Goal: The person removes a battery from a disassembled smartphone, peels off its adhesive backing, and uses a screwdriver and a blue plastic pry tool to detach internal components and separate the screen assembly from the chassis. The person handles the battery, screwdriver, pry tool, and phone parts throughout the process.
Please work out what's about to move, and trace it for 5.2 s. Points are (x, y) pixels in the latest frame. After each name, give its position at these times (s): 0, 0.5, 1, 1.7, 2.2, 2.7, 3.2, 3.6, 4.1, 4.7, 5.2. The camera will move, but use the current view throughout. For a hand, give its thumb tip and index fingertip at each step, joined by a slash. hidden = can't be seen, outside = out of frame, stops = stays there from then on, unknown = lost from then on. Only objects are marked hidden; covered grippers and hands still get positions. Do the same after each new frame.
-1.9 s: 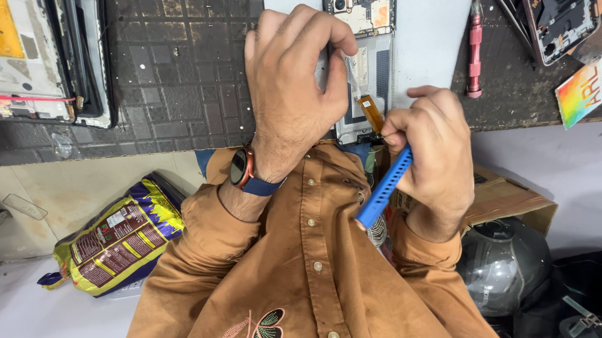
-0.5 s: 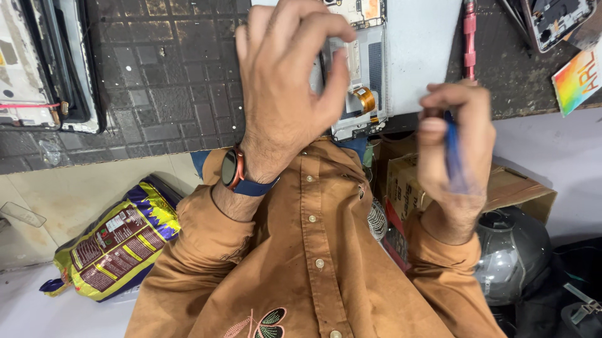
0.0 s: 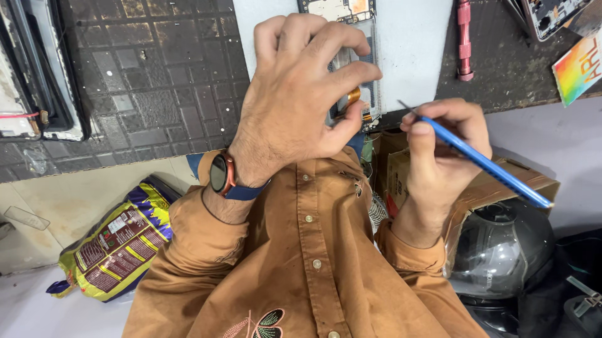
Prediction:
blue blade pry tool: (480, 160) (425, 167) (413, 172) (417, 180) (454, 132) (461, 106) (454, 130) (457, 127) (463, 127) (473, 119) (482, 114)
left hand: (352, 107)/(367, 79) (345, 97)/(362, 79) (348, 96)/(356, 85) (347, 93)/(354, 89) (345, 93)/(355, 85) (347, 93)/(355, 87) (349, 95)/(356, 89) (346, 97)/(358, 91) (344, 98)/(353, 92) (352, 113)/(357, 106) (353, 98)/(355, 96)
right hand: (417, 120)/(429, 114) (373, 119)/(383, 111) (368, 116)/(375, 110) (369, 122)/(374, 120) (376, 106)/(389, 99) (372, 105)/(381, 100) (362, 107)/(379, 101) (370, 102)/(382, 102) (374, 102)/(385, 103) (376, 104)/(389, 99) (383, 102)/(396, 97)

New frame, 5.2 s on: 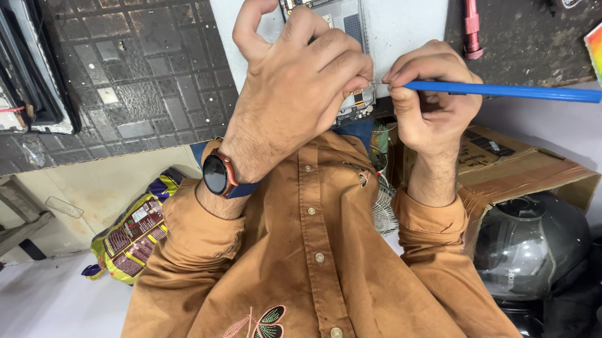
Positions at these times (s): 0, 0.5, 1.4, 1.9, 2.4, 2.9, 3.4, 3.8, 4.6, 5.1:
disassembled smartphone: (346, 33) (349, 33) (354, 53) (354, 57) (354, 49) (348, 35) (340, 29) (336, 34) (343, 21) (415, 45)
blue blade pry tool: (497, 90) (508, 96) (358, 147) (340, 143) (365, 106) (368, 73) (334, 63) (363, 81) (357, 12) outside
left hand: (350, 80)/(352, 78) (362, 76)/(362, 71) (348, 64)/(369, 50) (345, 65)/(361, 56) (346, 52)/(347, 41) (304, 10)/(291, 7) (303, 12)/(302, 3) (310, 15)/(306, 7) (294, 16)/(284, 13) (304, 24)/outside
right hand: (384, 83)/(399, 77) (426, 91)/(424, 79) (389, 123)/(376, 107) (386, 122)/(379, 102) (395, 95)/(398, 79) (375, 73)/(373, 34) (356, 65)/(354, 40) (363, 68)/(361, 67) (324, 83)/(399, 16) (467, 133)/(403, 33)

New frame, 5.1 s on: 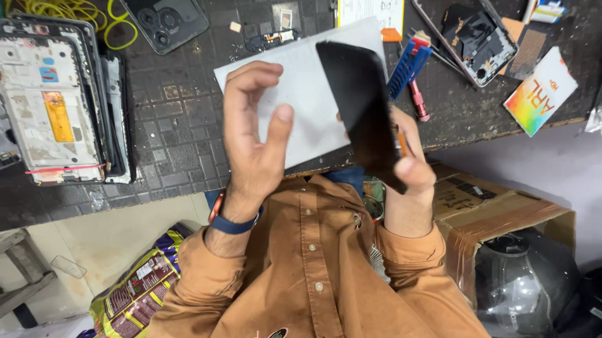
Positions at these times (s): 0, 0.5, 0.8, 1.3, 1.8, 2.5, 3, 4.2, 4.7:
disassembled smartphone: (362, 111) (364, 110) (336, 88) (319, 83) (331, 95) (334, 89) (335, 90) (325, 97) (324, 97)
blue blade pry tool: (406, 68) (425, 47) (438, 54) (451, 103) (447, 111) (488, 64) (488, 78) (473, 50) (461, 71)
left hand: (290, 103)/(275, 80) (365, 101)/(357, 73) (320, 72)/(319, 59) (296, 16)/(329, 12) (282, 30)/(362, 43) (289, 23)/(370, 54) (291, 29)/(368, 43) (277, 43)/(364, 59) (284, 43)/(362, 54)
right hand: (400, 162)/(357, 104) (436, 121)/(379, 70) (403, 91)/(379, 85) (420, 107)/(398, 94) (412, 102)/(424, 92) (404, 46)/(425, 43) (402, 47)/(427, 46) (367, 60)/(394, 44) (358, 51)/(392, 42)

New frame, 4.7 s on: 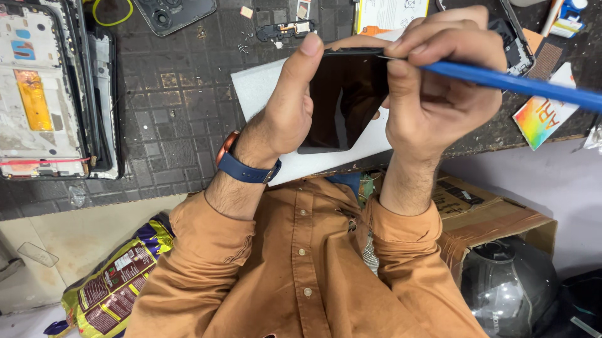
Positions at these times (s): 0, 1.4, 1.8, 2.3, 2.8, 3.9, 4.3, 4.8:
disassembled smartphone: (342, 98) (346, 95) (355, 103) (357, 97) (402, 127) (388, 117) (390, 113) (394, 117)
blue blade pry tool: (503, 83) (497, 45) (432, 19) (501, 26) outside outside (591, 69) (574, 105)
left hand: (306, 35)/(386, 54) (308, 54)/(385, 48) (316, 63)/(396, 74) (316, 68)/(395, 70) (369, 80)/(440, 97) (360, 74)/(420, 95) (361, 70)/(420, 92) (365, 80)/(424, 97)
right hand: (389, 51)/(427, 45) (394, 50)/(414, 44) (408, 52)/(414, 32) (434, 63)/(459, 44) (458, 112)/(464, 97) (457, 75)/(439, 73) (473, 87)/(450, 81) (478, 107)/(449, 93)

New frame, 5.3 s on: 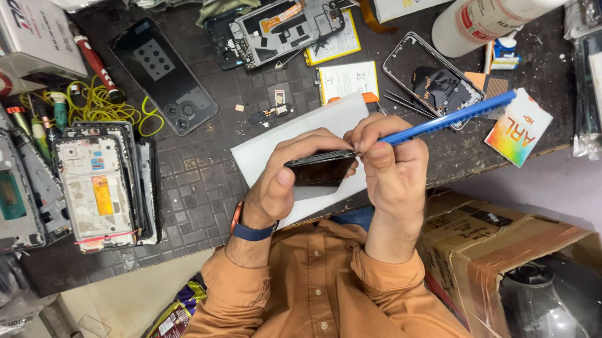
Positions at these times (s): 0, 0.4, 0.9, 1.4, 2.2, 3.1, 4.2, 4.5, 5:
disassembled smartphone: (322, 169) (321, 178) (309, 187) (314, 185) (319, 178) (311, 177) (309, 174) (306, 167) (298, 173)
blue blade pry tool: (442, 121) (458, 149) (445, 190) (447, 170) (456, 198) (438, 122) (422, 123) (427, 148) (426, 204)
left hand: (283, 170)/(346, 153) (336, 197)/(335, 148) (343, 193)/(262, 188) (351, 184)/(324, 196) (355, 171)/(326, 175) (346, 167)/(326, 174) (345, 176)/(326, 172) (341, 176)/(316, 163) (335, 179)/(296, 174)
right hand: (379, 150)/(365, 145) (378, 174)/(365, 163) (373, 206)/(360, 187) (374, 194)/(358, 181) (365, 195)/(359, 173) (377, 164)/(359, 171) (360, 168)/(354, 175) (363, 174)/(354, 163) (371, 201)/(362, 186)

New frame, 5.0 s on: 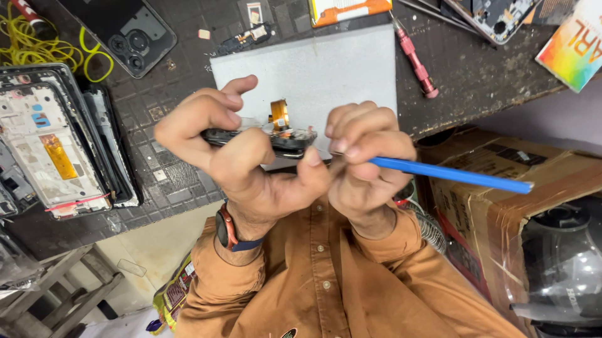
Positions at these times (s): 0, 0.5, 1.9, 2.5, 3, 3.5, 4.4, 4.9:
disassembled smartphone: (263, 139) (260, 147) (247, 144) (243, 140) (248, 143) (243, 139) (247, 131) (248, 132)
blue blade pry tool: (444, 174) (418, 174) (417, 170) (430, 136) (413, 166) (405, 161) (409, 144) (409, 152)
left hand: (316, 143)/(262, 140) (302, 162)/(247, 159) (293, 165)/(239, 160) (279, 158)/(219, 150) (274, 158)/(217, 153) (271, 158)/(215, 152) (272, 135)/(206, 131) (283, 135)/(214, 136)
right hand: (365, 172)/(356, 147) (345, 177)/(331, 155) (314, 178)/(307, 151) (316, 163)/(304, 143) (328, 176)/(315, 152) (309, 166)/(301, 142) (327, 160)/(316, 138) (323, 160)/(315, 137)

